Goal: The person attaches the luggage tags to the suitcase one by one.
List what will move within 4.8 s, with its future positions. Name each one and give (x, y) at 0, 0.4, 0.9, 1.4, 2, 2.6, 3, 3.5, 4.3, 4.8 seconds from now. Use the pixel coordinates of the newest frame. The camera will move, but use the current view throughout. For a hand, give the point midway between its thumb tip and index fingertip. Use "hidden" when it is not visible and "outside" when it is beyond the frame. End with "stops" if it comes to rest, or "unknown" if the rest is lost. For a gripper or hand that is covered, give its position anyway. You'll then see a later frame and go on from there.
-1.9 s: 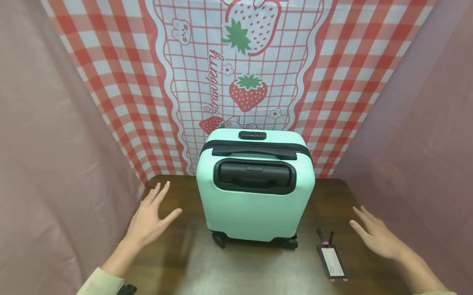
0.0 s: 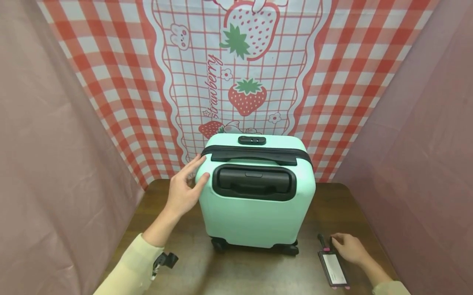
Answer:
pink luggage tag with black strap: (333, 267) (333, 267) (332, 268) (332, 266) (333, 259) (337, 227) (340, 211) (344, 198) (325, 186) (288, 190)
left hand: (213, 165) (213, 165) (212, 165) (212, 165) (212, 166) (212, 166) (212, 165) (212, 165) (226, 156) (272, 166)
right hand: (334, 236) (330, 241) (330, 250) (330, 249) (336, 244) (343, 220) (348, 202) (357, 186) (341, 170) (299, 173)

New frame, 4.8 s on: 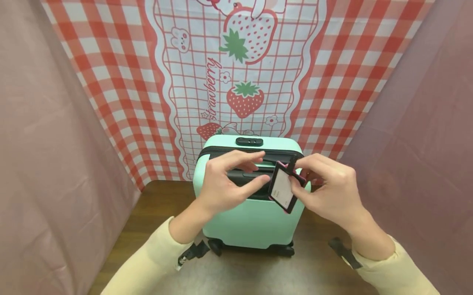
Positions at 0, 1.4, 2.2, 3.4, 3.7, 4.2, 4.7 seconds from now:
pink luggage tag with black strap: (285, 188) (269, 190) (269, 187) (280, 196) (281, 202) (278, 201) (271, 193)
left hand: (269, 166) (272, 159) (271, 151) (230, 146) (229, 154) stops
right hand: (295, 173) (289, 185) (281, 193) (295, 186) (295, 189) (293, 187) (283, 179)

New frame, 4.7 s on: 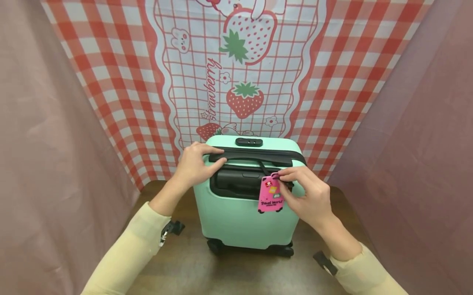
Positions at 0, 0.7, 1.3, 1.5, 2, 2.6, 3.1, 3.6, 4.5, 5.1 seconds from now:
pink luggage tag with black strap: (271, 193) (263, 192) (265, 190) (265, 188) (264, 186) (259, 179) (258, 176) (258, 176) (264, 183) (262, 184)
left hand: (229, 155) (243, 146) (256, 151) (255, 152) (254, 144) (258, 135) (257, 139) (256, 140) (260, 145) (261, 149)
right hand: (282, 180) (273, 178) (270, 169) (270, 167) (268, 165) (262, 153) (260, 142) (258, 143) (262, 145) (261, 145)

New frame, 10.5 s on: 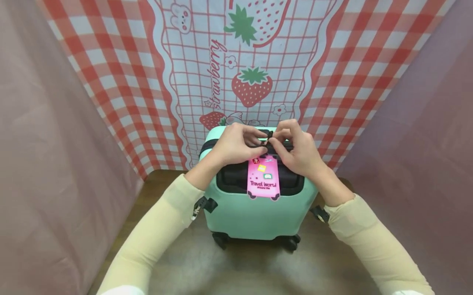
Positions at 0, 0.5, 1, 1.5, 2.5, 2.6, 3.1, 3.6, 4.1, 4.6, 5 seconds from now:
right hand: (277, 136) (272, 142) (272, 145) (272, 144) (271, 145) (271, 145) (271, 144) (271, 145) (272, 145) (269, 144) (268, 143)

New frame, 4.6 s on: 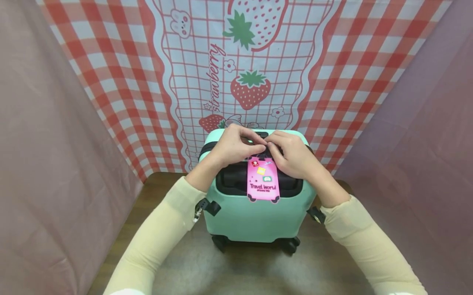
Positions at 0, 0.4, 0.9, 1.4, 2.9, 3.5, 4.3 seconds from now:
right hand: (268, 146) (266, 145) (271, 142) (274, 141) (274, 142) (276, 142) (280, 137)

